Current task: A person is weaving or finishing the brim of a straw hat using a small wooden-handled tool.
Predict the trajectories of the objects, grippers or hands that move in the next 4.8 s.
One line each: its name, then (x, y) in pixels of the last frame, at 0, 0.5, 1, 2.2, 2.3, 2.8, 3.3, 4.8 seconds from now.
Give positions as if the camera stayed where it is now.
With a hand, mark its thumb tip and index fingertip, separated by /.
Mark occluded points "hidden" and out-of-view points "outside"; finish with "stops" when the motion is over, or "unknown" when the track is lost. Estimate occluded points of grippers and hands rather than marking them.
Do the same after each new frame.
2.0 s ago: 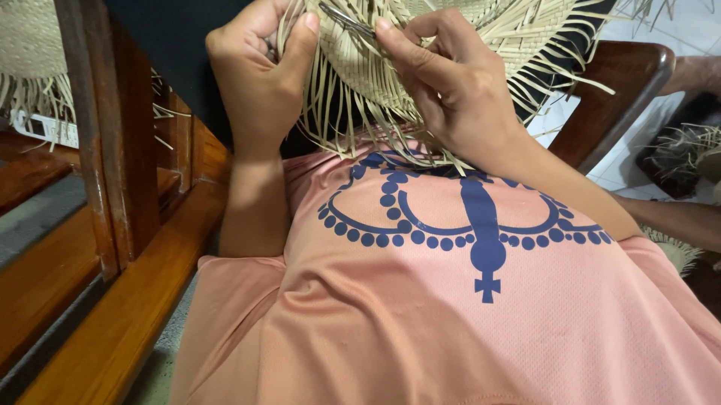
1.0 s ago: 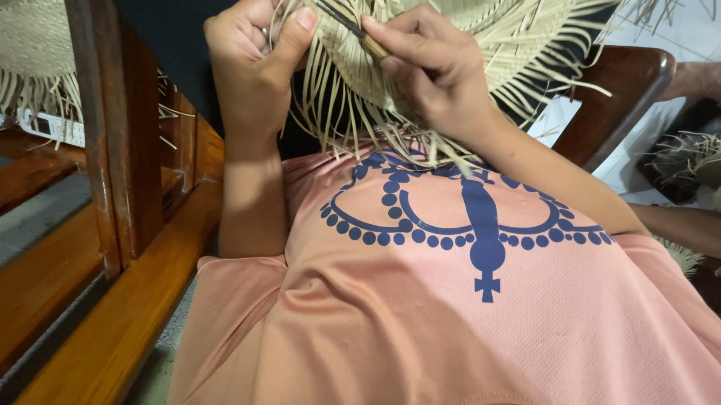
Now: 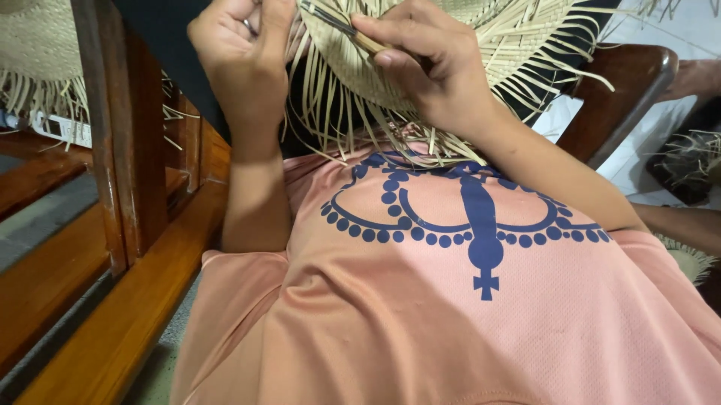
woven straw hat with fringed brim: (428, 28) (430, 28) (443, 18) outside outside outside outside outside
small wooden-handled metal tool: (355, 35) (351, 27) (351, 27) (352, 11) (354, 11) (353, 19) (352, 18) (378, 37)
left hand: outside/(269, 46) outside/(272, 55) (305, 10)/(315, 13) (297, 9)/(296, 12) outside outside outside outside/(292, 2)
right hand: (377, 49)/(360, 24) (373, 41)/(358, 18) (365, 42)/(359, 14) (369, 39)/(364, 6) (371, 39)/(365, 8) (368, 42)/(362, 13) (360, 37)/(363, 4) (407, 53)/(377, 27)

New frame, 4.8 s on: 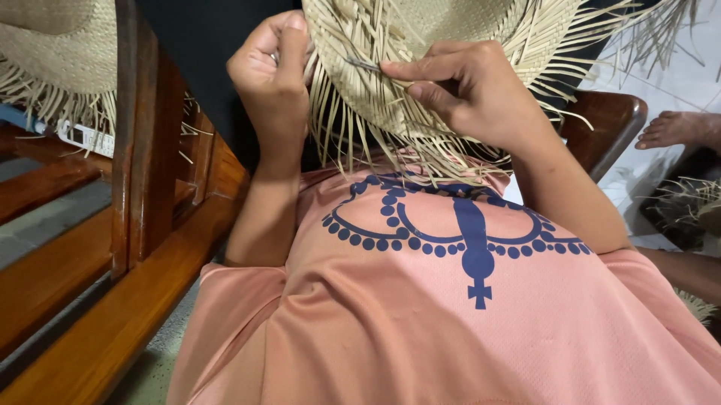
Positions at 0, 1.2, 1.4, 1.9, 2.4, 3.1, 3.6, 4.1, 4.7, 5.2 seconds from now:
woven straw hat with fringed brim: (434, 34) (433, 35) (439, 33) (473, 23) (467, 22) (467, 23) (463, 26) (464, 23) (470, 23) (475, 24)
small wooden-handled metal tool: (385, 72) (454, 23) (459, 39) (391, 18) outside (383, 29) (381, 33) (378, 31) (376, 29) (384, 30)
left hand: (298, 20)/(315, 40) (313, 13)/(323, 46) (316, 8)/(327, 24) outside outside/(342, 3) (342, 4)/(344, 16) (337, 4)/(332, 32) (338, 5)/(332, 33) (340, 6)/(338, 28) outside/(338, 21)
right hand: (409, 87)/(384, 64) (454, 39)/(456, 43) (463, 51)/(464, 38) (357, 35)/(385, 40) (384, 15)/(394, 18) (410, 59)/(390, 24) (399, 61)/(391, 28) (393, 57)/(387, 27) (384, 53)/(382, 19) (388, 40)/(390, 37)

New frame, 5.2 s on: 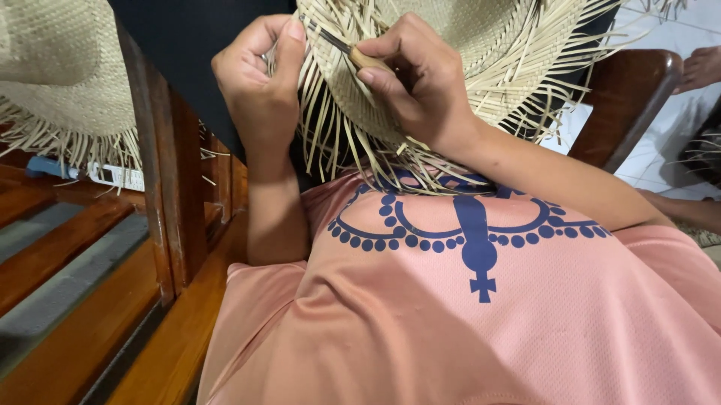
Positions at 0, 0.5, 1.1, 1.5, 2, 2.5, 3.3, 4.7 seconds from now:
woven straw hat with fringed brim: (445, 34) (465, 30) (492, 45) (484, 43) (483, 43) (487, 12) outside (444, 34)
small wooden-handled metal tool: (354, 54) (360, 51) (377, 68) (381, 66) (378, 67) (384, 64) (382, 60) (388, 104)
left hand: (294, 22)/(308, 51) (289, 43)/(306, 24) (331, 73)/(336, 91) (323, 41)/(324, 42) (324, 32)/(320, 37) (344, 20)/(347, 28) (320, 8)/(305, 33) (306, 46)/(319, 40)
right hand: (358, 65)/(361, 58) (369, 67)/(370, 53) (387, 83)/(388, 71) (388, 85)/(392, 70) (387, 83)/(389, 69) (391, 80)/(390, 65) (385, 86)/(387, 64) (410, 121)/(385, 91)

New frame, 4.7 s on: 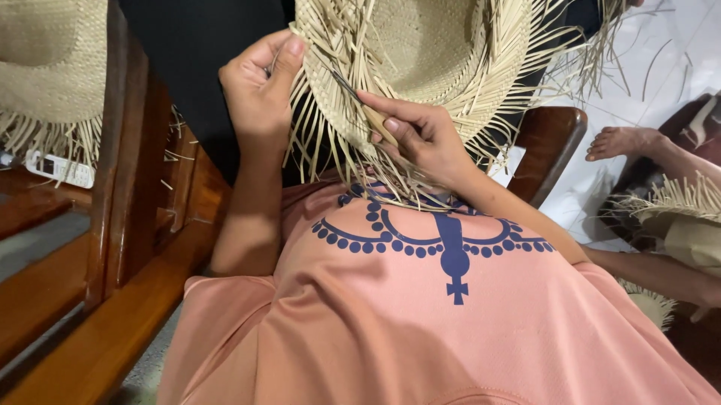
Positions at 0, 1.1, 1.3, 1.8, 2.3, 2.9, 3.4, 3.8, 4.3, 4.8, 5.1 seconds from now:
woven straw hat with fringed brim: (415, 51) (423, 38) (420, 37) (408, 54) (409, 60) (408, 59) (406, 60) (408, 62) (410, 64) stops
small wooden-handled metal tool: (364, 107) (372, 100) (397, 92) (404, 70) (356, 87) (364, 51) (373, 62) (368, 60) (366, 60) (369, 61) (376, 61)
left hand: (299, 40)/(310, 40) (310, 36)/(311, 55) (302, 27)/(312, 46) (304, 65)/(309, 66) (305, 59)/(311, 76) (307, 51)/(315, 43) (307, 45)/(313, 51) (308, 44)/(313, 40) (304, 40)/(315, 53) (314, 48)/(319, 59) (313, 52)/(317, 60)
right hand: (381, 125)/(362, 95) (384, 125)/(368, 99) (397, 105)/(387, 88) (409, 89)/(398, 63) (370, 108)/(367, 78) (343, 67)/(353, 72) (343, 72)/(354, 73) (340, 75)/(357, 89) (342, 79)/(356, 91) (344, 77)/(358, 91) (354, 75)/(356, 75)

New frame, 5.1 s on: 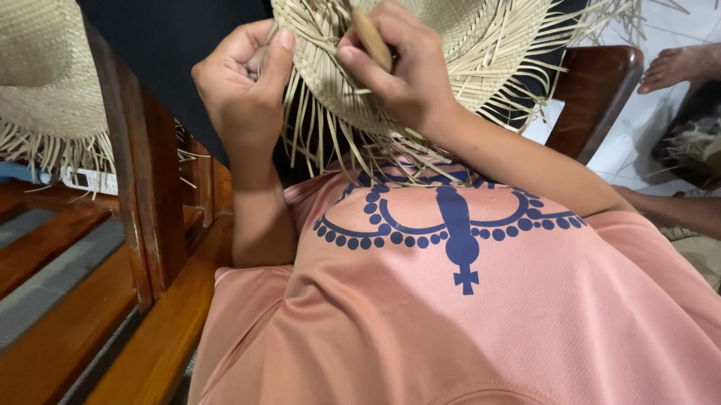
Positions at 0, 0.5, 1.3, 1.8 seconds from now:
small wooden-handled metal tool: (365, 29) (349, 56) (343, 54) (346, 51)
right hand: (341, 52)/(345, 50) (373, 94)/(357, 56) (362, 78)/(357, 56) (354, 56)/(374, 63)

